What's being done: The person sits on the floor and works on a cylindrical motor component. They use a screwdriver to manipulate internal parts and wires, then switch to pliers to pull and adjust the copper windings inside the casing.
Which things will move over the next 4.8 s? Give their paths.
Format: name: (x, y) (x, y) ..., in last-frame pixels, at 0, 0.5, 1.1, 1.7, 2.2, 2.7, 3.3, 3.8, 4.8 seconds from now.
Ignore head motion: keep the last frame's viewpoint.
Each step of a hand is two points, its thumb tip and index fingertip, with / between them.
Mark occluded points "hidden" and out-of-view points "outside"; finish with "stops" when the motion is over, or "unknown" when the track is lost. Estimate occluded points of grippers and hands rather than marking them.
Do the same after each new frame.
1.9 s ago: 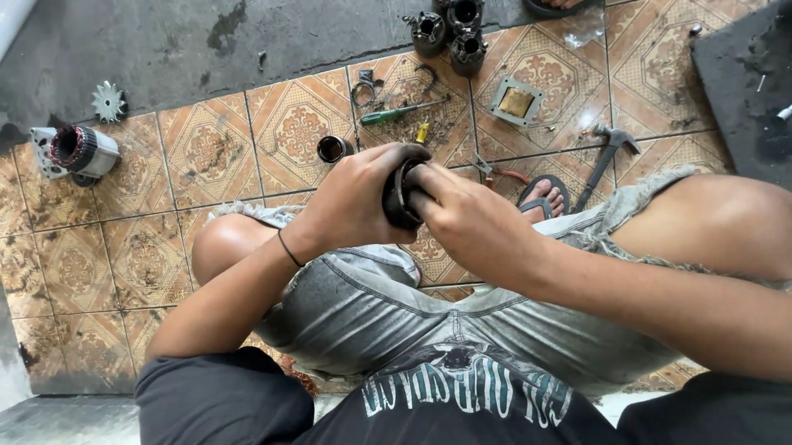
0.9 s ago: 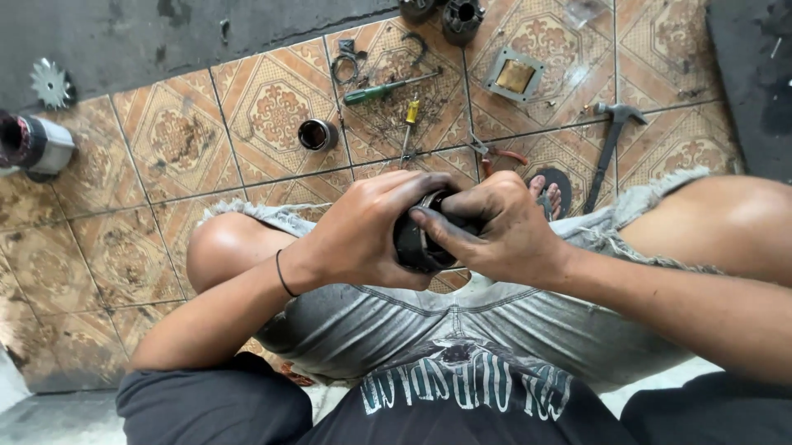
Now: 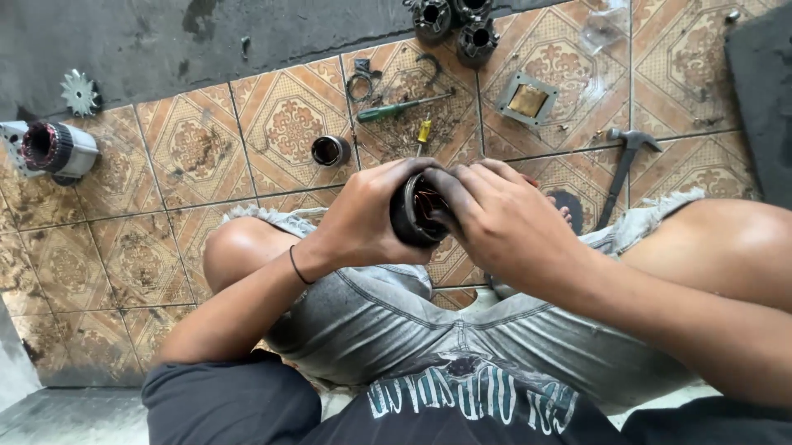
black cylindrical motor casing: (420, 209) (412, 221) (419, 208) (370, 155) (318, 55) (150, 44) (248, 17) (352, 27) outside
left hand: (433, 249)/(437, 164) (426, 262)/(442, 181) (450, 242)/(445, 162) (412, 199)/(381, 88) (265, 37)/outside (47, 57)/outside (159, 25)/outside (321, 39)/outside outside
right hand: (444, 208)/(433, 171) (448, 206)/(428, 203) (456, 212)/(442, 213) (485, 183)/(504, 105) (437, 152)/(437, 177) (584, 178)/(557, 140) (381, 188)/(406, 214) (394, 128)/(381, 96) (429, 40)/(415, 58)

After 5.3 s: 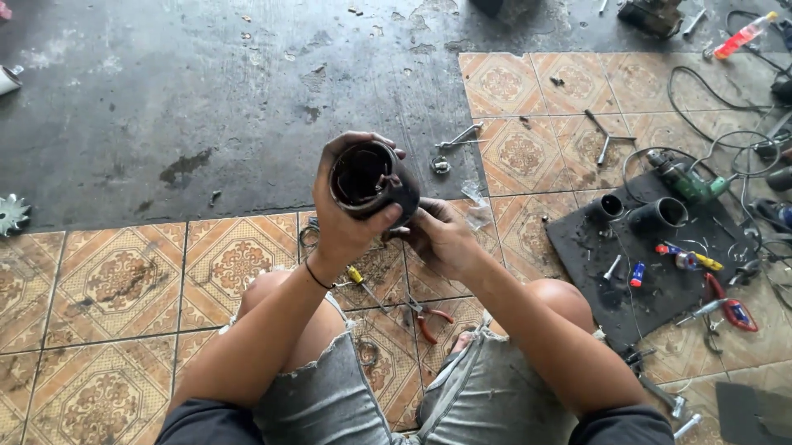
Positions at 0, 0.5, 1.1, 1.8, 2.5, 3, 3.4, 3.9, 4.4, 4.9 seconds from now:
black cylindrical motor casing: (372, 182) (394, 247) (410, 250) (408, 254) (394, 253) (393, 260) (388, 249) (366, 207) (286, 176) (350, 199)
left hand: (402, 211)/(365, 140) (425, 291)/(406, 206) (404, 266)/(431, 230) (401, 284)/(429, 233) (384, 282)/(411, 231) (405, 300)/(416, 229) (404, 289)/(412, 219) (389, 232)/(371, 166) (296, 175)/(267, 137) (384, 235)/(342, 157)
right hand: (400, 206)/(397, 212) (412, 248)/(401, 237) (410, 282)/(417, 277) (403, 315)/(407, 269) (396, 306)/(399, 272) (418, 255)/(421, 261) (415, 256)/(399, 251) (393, 251)/(382, 253) (385, 271)/(380, 215) (362, 250)/(357, 254)

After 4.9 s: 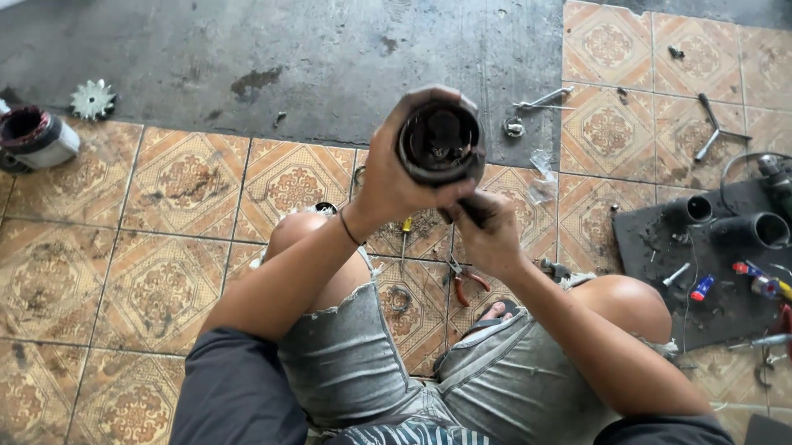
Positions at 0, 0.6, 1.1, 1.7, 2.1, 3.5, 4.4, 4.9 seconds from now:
black cylindrical motor casing: (441, 143) (458, 201) (411, 106) (447, 184) (471, 199) (470, 216) (472, 218) (470, 212)
left hand: (475, 189)/(449, 93) (488, 247)/(484, 158) (402, 100)/(409, 54) (470, 233)/(476, 147) (470, 224)/(503, 170) (463, 248)/(496, 189) (475, 263)/(512, 193) (476, 259)/(510, 186)
right hand: (435, 201)/(430, 204) (486, 218)/(460, 186) (445, 204)/(443, 190) (483, 211)/(475, 212) (494, 263)/(473, 193) (495, 200)/(499, 211) (495, 212)/(498, 220) (491, 217)/(494, 220)

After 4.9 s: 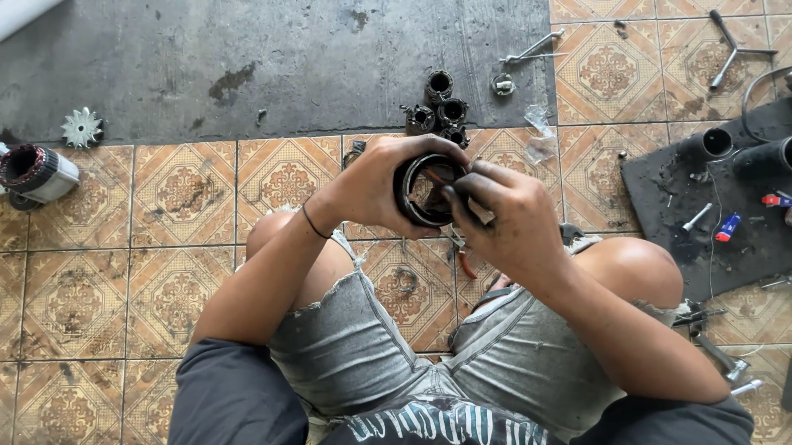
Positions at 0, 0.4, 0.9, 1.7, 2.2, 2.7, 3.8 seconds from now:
black cylindrical motor casing: (429, 189) (438, 192) (441, 198) (434, 187) (419, 164) (377, 152) (339, 92)
left hand: (443, 238)/(468, 156) (443, 243)/(468, 154) (445, 249)/(469, 152) (442, 236)/(459, 119) (440, 229)/(442, 94) (396, 209)/(394, 72) (302, 75)/(343, 49)
right hand: (452, 191)/(455, 195) (450, 172)/(458, 158) (441, 170)/(443, 165) (442, 156)/(443, 132) (451, 163)/(426, 123) (464, 178)/(465, 195) (413, 151)/(408, 119)

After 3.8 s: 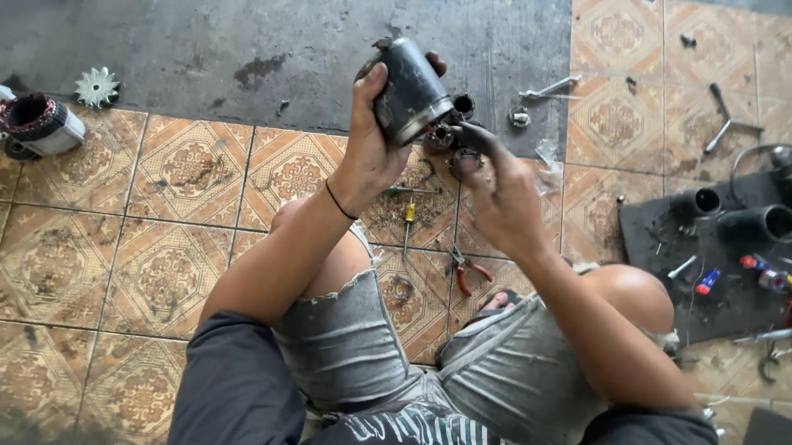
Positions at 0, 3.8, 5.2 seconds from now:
black cylindrical motor casing: (407, 90) (504, 105) (446, 87)
right hand: (464, 158)/(460, 128) (520, 116)/(475, 116) outside

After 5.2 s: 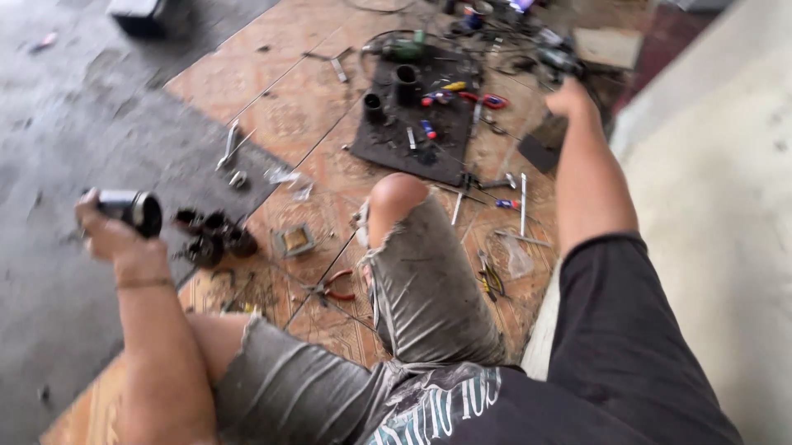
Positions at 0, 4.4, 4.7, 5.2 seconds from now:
right hand: (542, 101)/(544, 91) (410, 138)/(413, 138) (503, 151)/(491, 161) (440, 211)/(443, 218)

